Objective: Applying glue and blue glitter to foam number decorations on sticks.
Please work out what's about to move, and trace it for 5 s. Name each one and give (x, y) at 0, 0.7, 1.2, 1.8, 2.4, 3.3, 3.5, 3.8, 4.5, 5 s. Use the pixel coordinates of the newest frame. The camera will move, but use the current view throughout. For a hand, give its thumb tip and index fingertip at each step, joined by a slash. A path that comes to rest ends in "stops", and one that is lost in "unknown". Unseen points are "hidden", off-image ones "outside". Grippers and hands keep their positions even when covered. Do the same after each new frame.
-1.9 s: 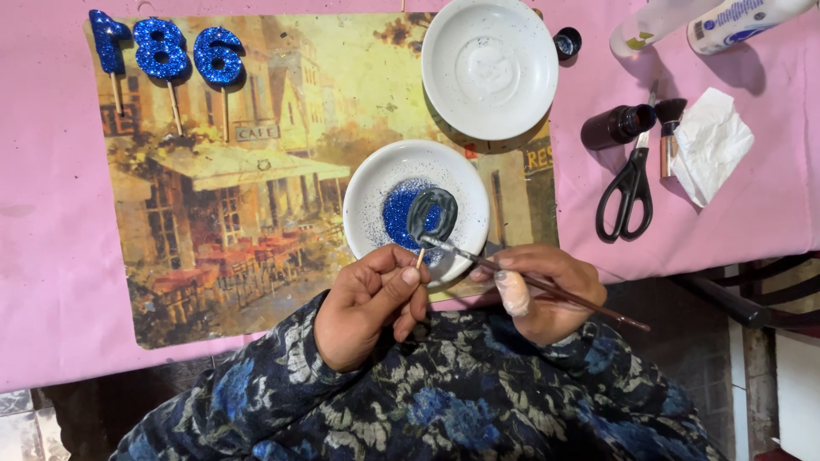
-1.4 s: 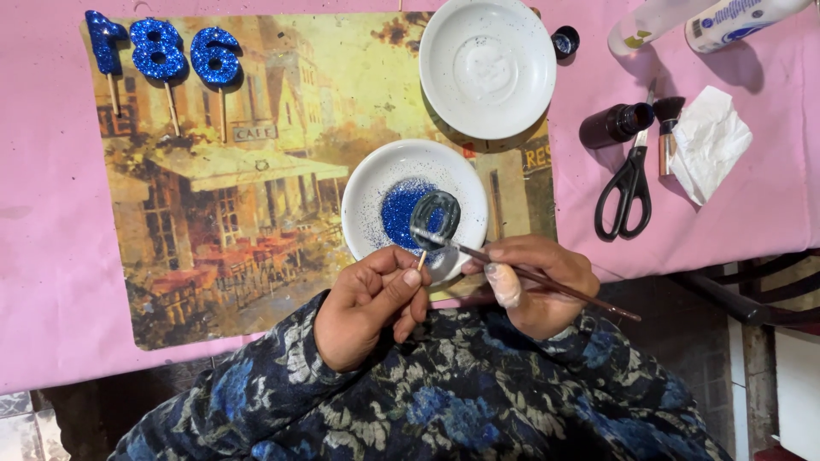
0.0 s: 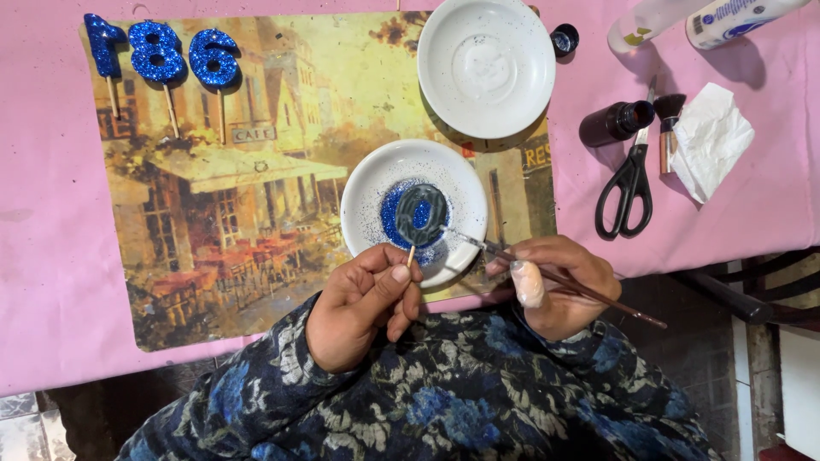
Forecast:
thin brown paintbrush: (553, 277) (541, 282) (551, 263) (568, 266) (564, 274) (535, 274) (538, 274) (541, 290) (576, 261) (587, 261)
right hand: (520, 272)/(521, 259) (506, 277)/(509, 265) (518, 256)/(519, 243) (525, 266)/(523, 249) (523, 270)/(522, 256) (499, 282)/(503, 271) (504, 281)/(502, 271) (503, 288)/(507, 275) (530, 260)/(532, 244) (538, 256)/(539, 245)

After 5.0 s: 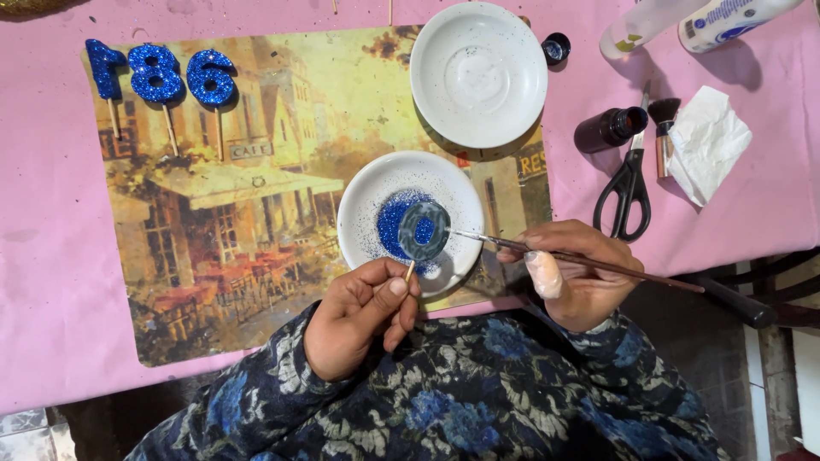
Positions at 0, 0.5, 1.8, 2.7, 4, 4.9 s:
thin brown paintbrush: (575, 260) (569, 131) (577, 248) (578, 253) (547, 279) (529, 141)
right hand: (527, 257)/(529, 246) (531, 121)/(538, 104) (559, 257)/(539, 237) (547, 258)/(529, 248) (512, 280)/(500, 269) (516, 150)/(515, 118)

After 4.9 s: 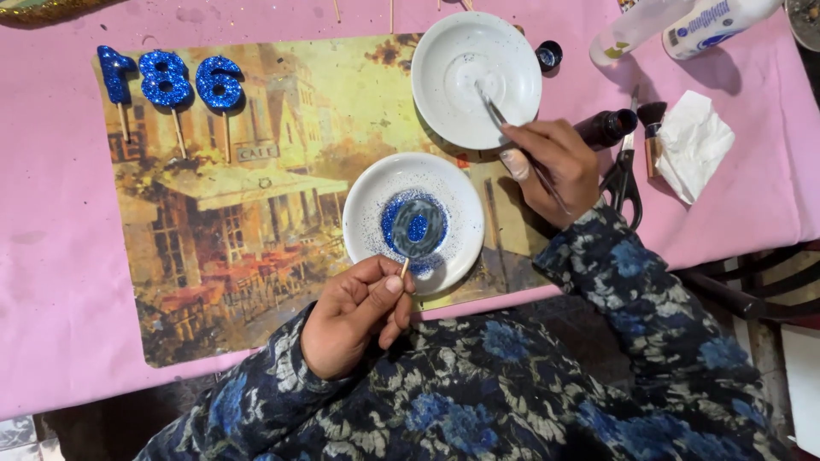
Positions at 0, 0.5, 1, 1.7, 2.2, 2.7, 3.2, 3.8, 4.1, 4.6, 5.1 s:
dark brown glitter bottle: (605, 129) (605, 129) (599, 128) (490, 211) (464, 213) (458, 214) (454, 216) (449, 221) (442, 232) (438, 239) (436, 239)
right hand: (511, 156)/(510, 126) (536, 209)/(557, 172) (566, 143)/(607, 95) (497, 243)/(537, 170) (485, 245)/(485, 194) (482, 253)/(493, 195) (479, 251)/(495, 192) (468, 264)/(490, 195) (461, 273)/(474, 211) (459, 278)/(468, 216) (464, 275)/(477, 210)

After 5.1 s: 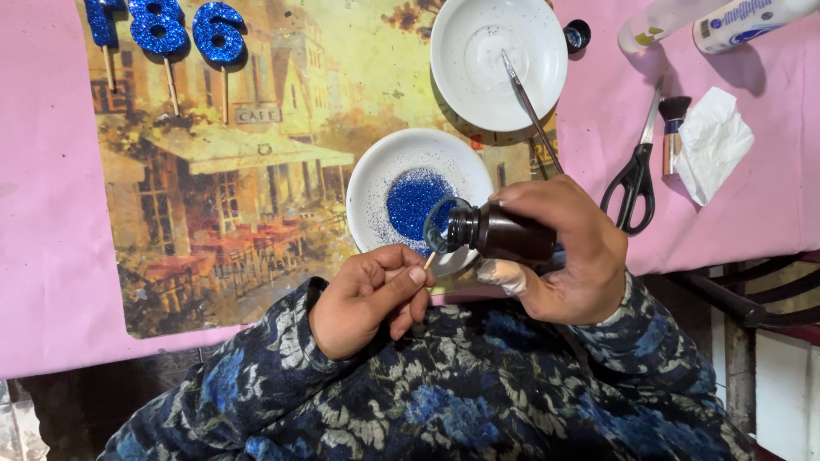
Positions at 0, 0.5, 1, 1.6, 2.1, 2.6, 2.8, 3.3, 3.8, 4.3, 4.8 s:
dark brown glitter bottle: (504, 234) (503, 240) (506, 245) (512, 247) (515, 247) (523, 240) (527, 237) (534, 232) (537, 211) (528, 212) (520, 205)
right hand: (497, 269)/(518, 199) (494, 279)/(517, 202) (491, 280)/(507, 215) (499, 289)/(523, 214) (504, 283)/(520, 216) (510, 274)/(531, 212) (516, 270)/(536, 210) (530, 265)/(548, 204) (526, 250)/(561, 176) (514, 248)/(540, 181) (509, 241)/(534, 175)

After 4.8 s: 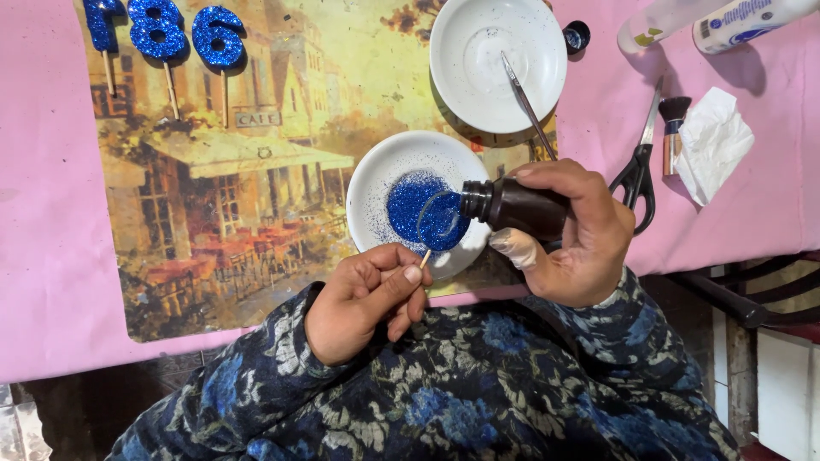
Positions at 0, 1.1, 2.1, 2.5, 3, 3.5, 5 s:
dark brown glitter bottle: (518, 207) (526, 224) (518, 228) (513, 227) (504, 225) (507, 226) (513, 226)
right hand: (507, 244)/(532, 177) (512, 257)/(535, 195) (518, 262)/(535, 201) (507, 262)/(543, 192) (497, 257)/(513, 198) (501, 254)/(519, 195) (500, 260)/(521, 190)

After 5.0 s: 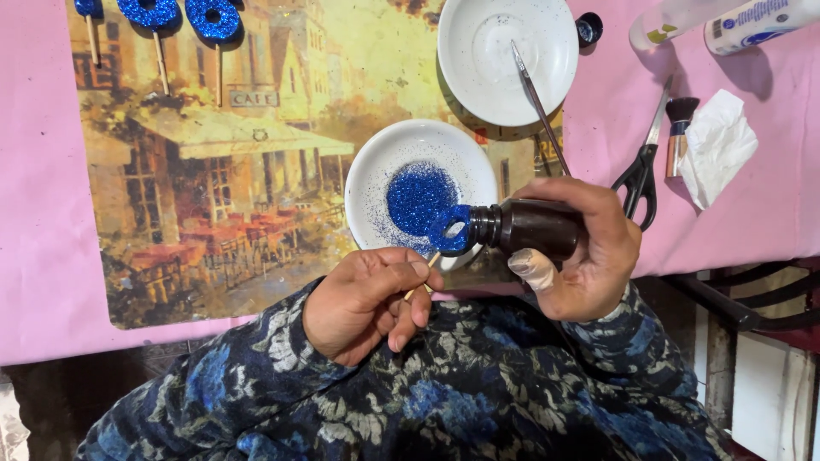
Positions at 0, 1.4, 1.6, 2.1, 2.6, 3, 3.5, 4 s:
foam number zero on a stick: (454, 230) (464, 231) (468, 232) (473, 232) (473, 230) (472, 230) (468, 231) (465, 226)
dark brown glitter bottle: (528, 228) (529, 244) (534, 245) (539, 250) (541, 255) (544, 259) (548, 261) (542, 253)
right hand: (513, 263)/(537, 191) (514, 273)/(529, 208) (521, 281)/(537, 211) (518, 283)/(550, 207) (526, 288)/(543, 220) (529, 294)/(557, 217) (534, 300)/(557, 225) (528, 290)/(548, 222)

